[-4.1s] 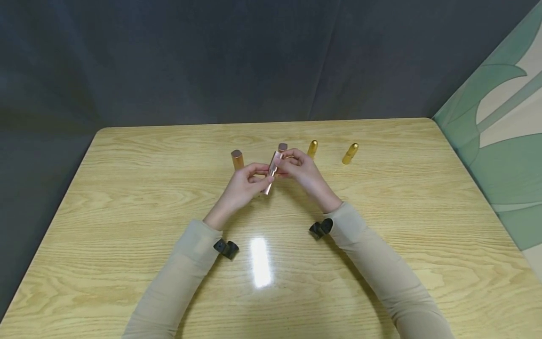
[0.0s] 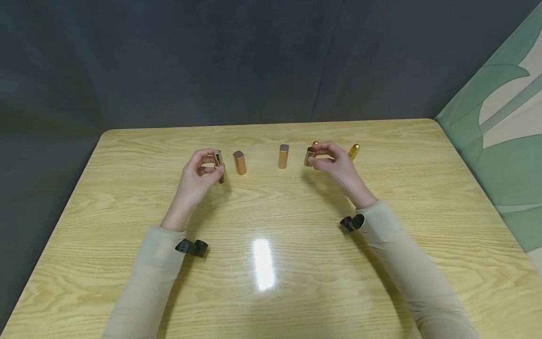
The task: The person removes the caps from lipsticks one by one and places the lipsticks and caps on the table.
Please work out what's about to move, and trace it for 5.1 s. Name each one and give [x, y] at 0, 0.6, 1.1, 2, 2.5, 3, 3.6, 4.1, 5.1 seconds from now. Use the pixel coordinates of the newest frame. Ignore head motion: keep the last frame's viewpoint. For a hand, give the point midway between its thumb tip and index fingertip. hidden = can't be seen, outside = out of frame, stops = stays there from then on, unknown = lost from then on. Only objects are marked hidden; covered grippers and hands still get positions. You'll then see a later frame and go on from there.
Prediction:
rose-gold lipstick body: [220, 169] [216, 169] [214, 169] [213, 172] [212, 173] [210, 175] stops
rose-gold lipstick cap: [309, 156] [323, 160] [334, 162] [356, 170] [364, 167] [368, 167] [371, 166] stops
left hand: [225, 160] [220, 162] [218, 163] [217, 165] [216, 166] [215, 167] [214, 168] [215, 170] [217, 172]
right hand: [316, 155] [330, 159] [341, 162] [363, 168] [371, 166] [376, 165] [379, 165] stops

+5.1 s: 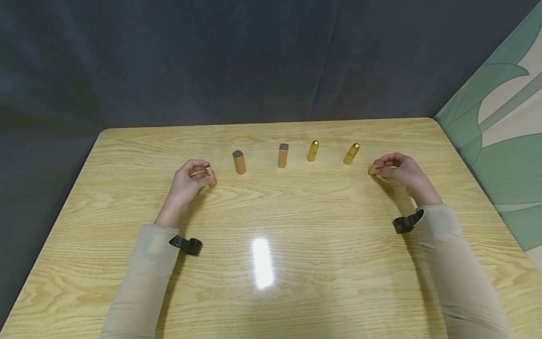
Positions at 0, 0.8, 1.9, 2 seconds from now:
right hand: [381, 167] [381, 167] [384, 157] [384, 153]

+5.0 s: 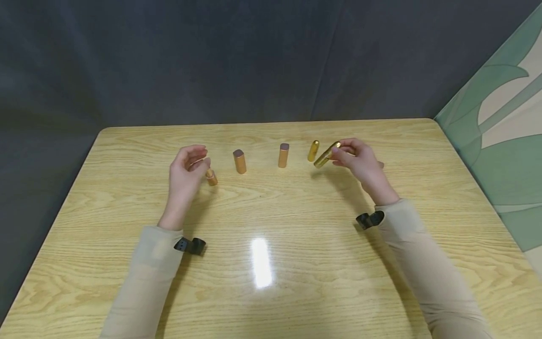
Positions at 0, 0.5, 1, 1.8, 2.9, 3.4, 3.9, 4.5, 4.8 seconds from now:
gold lipstick body: [321, 161] [300, 170] [285, 178] [274, 181] [274, 180] [275, 182] [275, 183] [275, 184] [275, 188]
gold bullet-shaped lipstick cap: [334, 148] [313, 157] [297, 163] [282, 168] [281, 167] [284, 169] stops
left hand: [212, 154] [241, 162] [273, 177] [284, 180] stops
right hand: [340, 147] [319, 156] [303, 162] [288, 169] [286, 168] [289, 169] stops

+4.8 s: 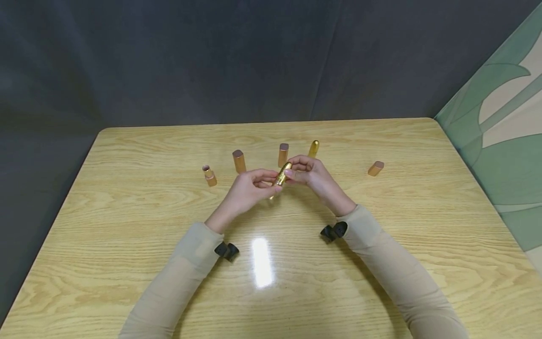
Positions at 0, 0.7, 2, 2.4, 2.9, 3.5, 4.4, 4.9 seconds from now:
gold lipstick body: [274, 188] [276, 184] [262, 176] [254, 171] [242, 164] [224, 158] [188, 154] [184, 158]
gold bullet-shaped lipstick cap: [285, 169] [290, 164] [299, 158] [306, 154] [315, 148] [329, 148] [339, 150] [338, 153]
left hand: [286, 182] [285, 181] [271, 172] [263, 165] [250, 156] [230, 148] [194, 146] [191, 152]
right hand: [291, 169] [295, 164] [304, 158] [311, 153] [322, 148] [334, 146] [345, 149] [345, 152]

